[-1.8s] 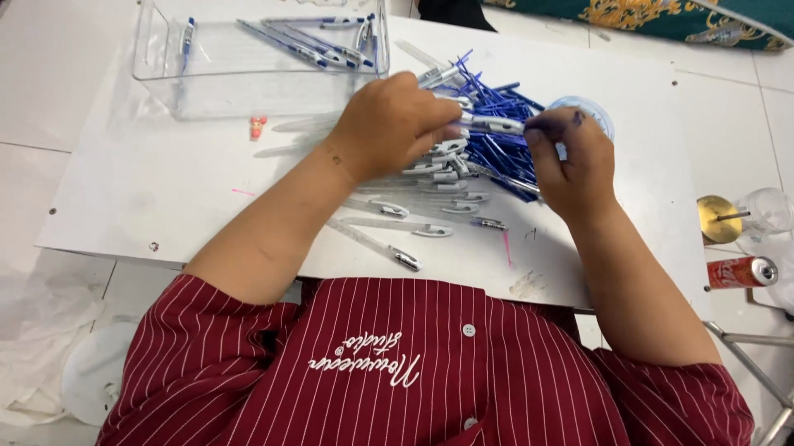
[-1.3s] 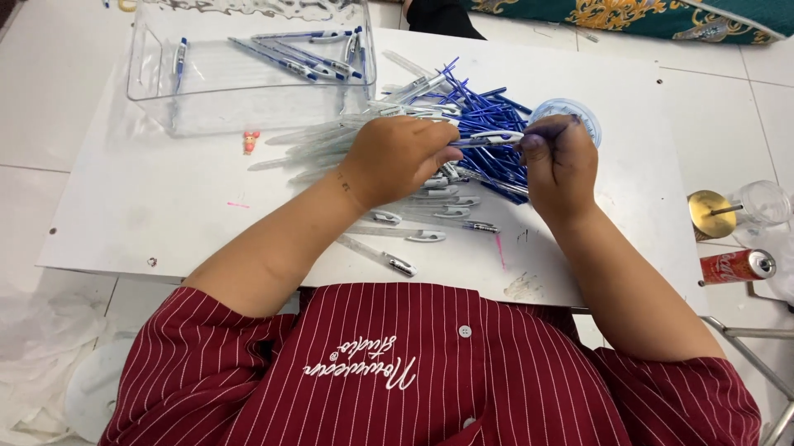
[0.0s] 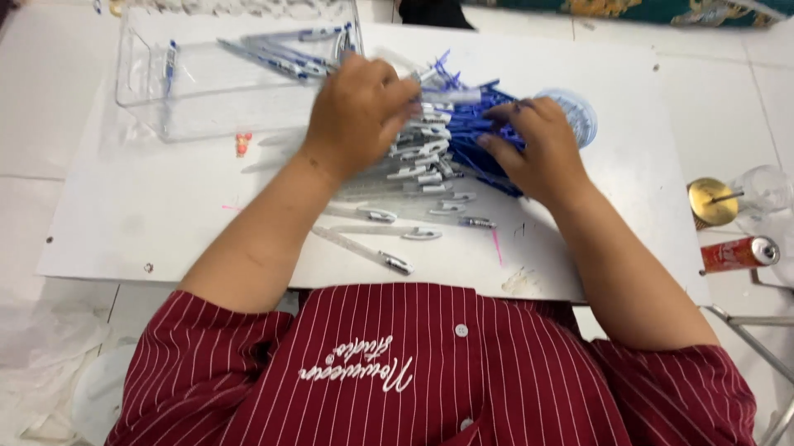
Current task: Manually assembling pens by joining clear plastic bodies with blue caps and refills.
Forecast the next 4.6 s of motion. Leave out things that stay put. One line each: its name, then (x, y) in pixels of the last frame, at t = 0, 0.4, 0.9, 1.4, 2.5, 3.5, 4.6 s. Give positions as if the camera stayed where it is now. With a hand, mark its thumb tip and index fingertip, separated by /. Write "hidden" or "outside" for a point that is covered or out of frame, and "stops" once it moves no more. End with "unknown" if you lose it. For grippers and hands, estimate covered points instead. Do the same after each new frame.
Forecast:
clear pen with white clip: (428, 97) (442, 124) (431, 103) (404, 75) (415, 90) (444, 125) (405, 88)
left hand: (418, 105)/(407, 97) (433, 131)/(427, 121) (420, 107)/(413, 101) (395, 74)/(388, 73) (410, 88)/(403, 86) (440, 105)/(455, 116) (400, 111)/(396, 112)
right hand: (481, 140)/(488, 115) (489, 135)/(488, 125) (514, 112)/(518, 109) (558, 88)/(553, 93) (500, 141)/(501, 126) (483, 131)/(477, 153) (492, 148)/(494, 125)

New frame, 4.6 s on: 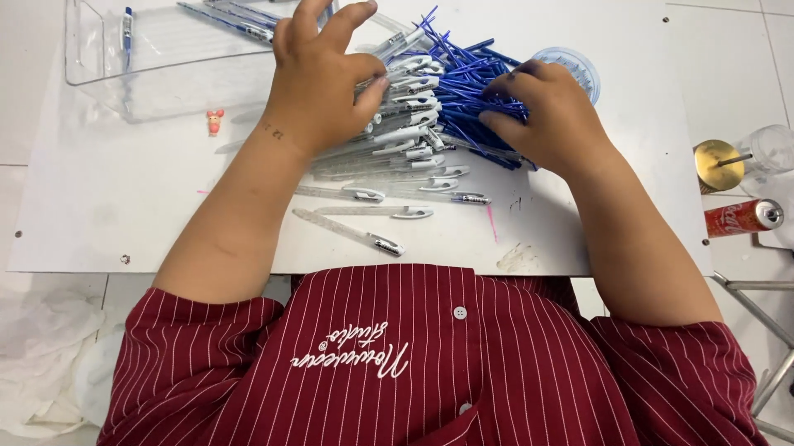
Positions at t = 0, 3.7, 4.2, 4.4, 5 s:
left hand: (383, 78)/(379, 80) (256, 83)/(272, 59) unknown
right hand: (486, 116)/(487, 90) (519, 92)/(521, 83) (544, 76)/(530, 41) (532, 81)/(519, 49) (482, 116)/(475, 111)

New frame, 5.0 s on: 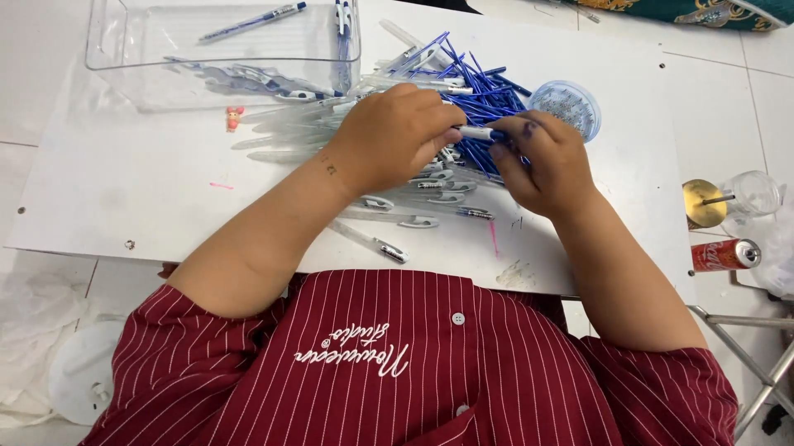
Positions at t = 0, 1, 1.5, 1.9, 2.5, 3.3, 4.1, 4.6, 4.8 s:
clear pen with white clip: (462, 131) (422, 62) (423, 84) (424, 85) (444, 107) (428, 89) hidden hidden hidden
clear pen with white clip: hidden hidden hidden hidden hidden hidden hidden (378, 33) (446, 123)
blue pen refill: hidden (512, 84) (487, 91) (489, 96) hidden hidden hidden hidden hidden
left hand: (458, 136)/(460, 124) (386, 96)/(442, 72) (403, 101)/(457, 87) (406, 92)/(455, 85) (461, 115)/(470, 128) (426, 114)/(445, 101) (330, 27)/(281, 97) (410, 48)/(376, 53) (458, 133)/(424, 115)
right hand: (496, 135)/(490, 129) (553, 90)/(543, 96) (496, 123)/(500, 90) (518, 103)/(512, 100) (491, 126)/(480, 152) (530, 102)/(524, 97) (542, 92)/(568, 125) (518, 109)/(528, 100) (496, 131)/(498, 120)

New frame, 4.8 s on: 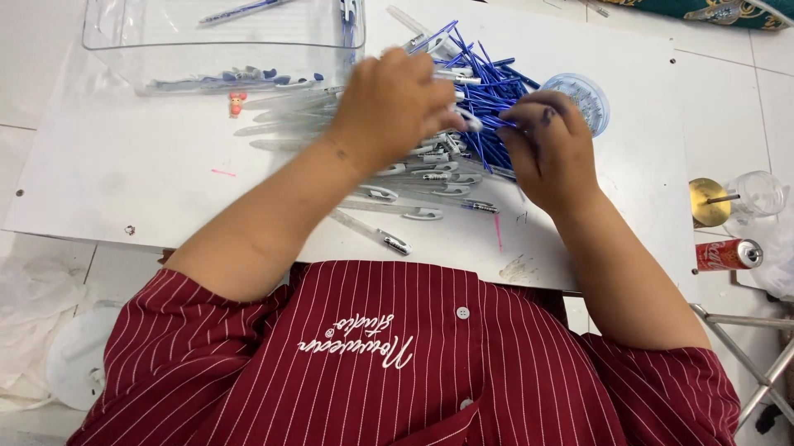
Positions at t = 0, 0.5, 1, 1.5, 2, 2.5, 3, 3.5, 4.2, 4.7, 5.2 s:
clear pen with white clip: (453, 114) (464, 123) (474, 134) (439, 74) (449, 95) (435, 68) (456, 107) (455, 85) hidden hidden hidden
blue pen refill: hidden hidden hidden (515, 84) (492, 111) (509, 81) hidden hidden hidden hidden hidden
left hand: (465, 125)/(431, 106) (475, 135)/(457, 116) (479, 139)/(480, 125) (421, 96)/(468, 82) (438, 110)/(484, 113) (405, 76)/(462, 71) (468, 98)/(500, 115) (483, 111)/(498, 130) (384, 31)/(380, 25) (321, 2)/(276, 77) outside/(278, 86)
right hand: (504, 124)/(507, 112) (504, 126)/(503, 127) (510, 125)/(505, 139) (565, 79)/(558, 84) (492, 118)/(496, 108) (549, 88)/(539, 85) (520, 102)/(477, 149) (536, 90)/(486, 125) (570, 64)/(539, 91) (570, 65)/(559, 124) (566, 69)/(546, 118)

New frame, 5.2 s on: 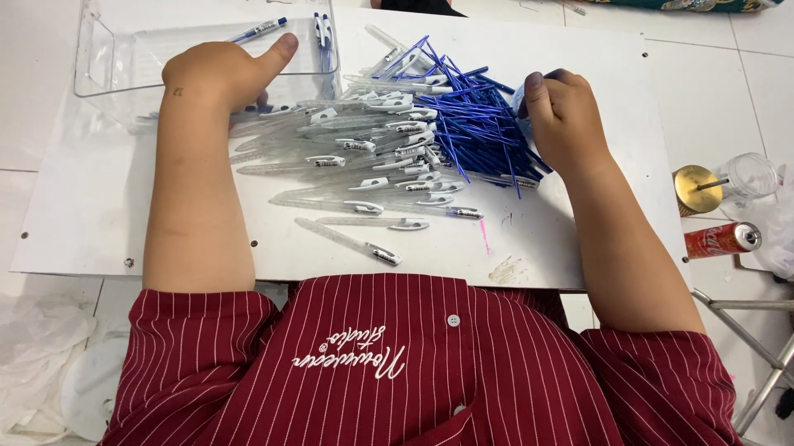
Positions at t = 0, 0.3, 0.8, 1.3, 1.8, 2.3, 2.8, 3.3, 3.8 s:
clear pen with white clip: hidden hidden hidden (347, 59) (442, 144) (452, 143) (431, 112) (432, 120) (422, 95)
left hand: (294, 31)/(261, 115) (294, 31)/(262, 114) (289, 31)/(260, 98) (384, 69)/(335, 65) (455, 155)/(442, 131) (446, 145)/(460, 137) (413, 110)/(468, 110) (423, 114)/(463, 118) (410, 104)/(447, 103)
right hand: (532, 74)/(521, 122) (529, 76)/(518, 118) (529, 75)/(520, 124) (496, 107)/(501, 92) (464, 143)/(467, 147) (471, 138)/(473, 144) (498, 113)/(499, 121) (472, 134)/(473, 129) (517, 112)/(514, 132)

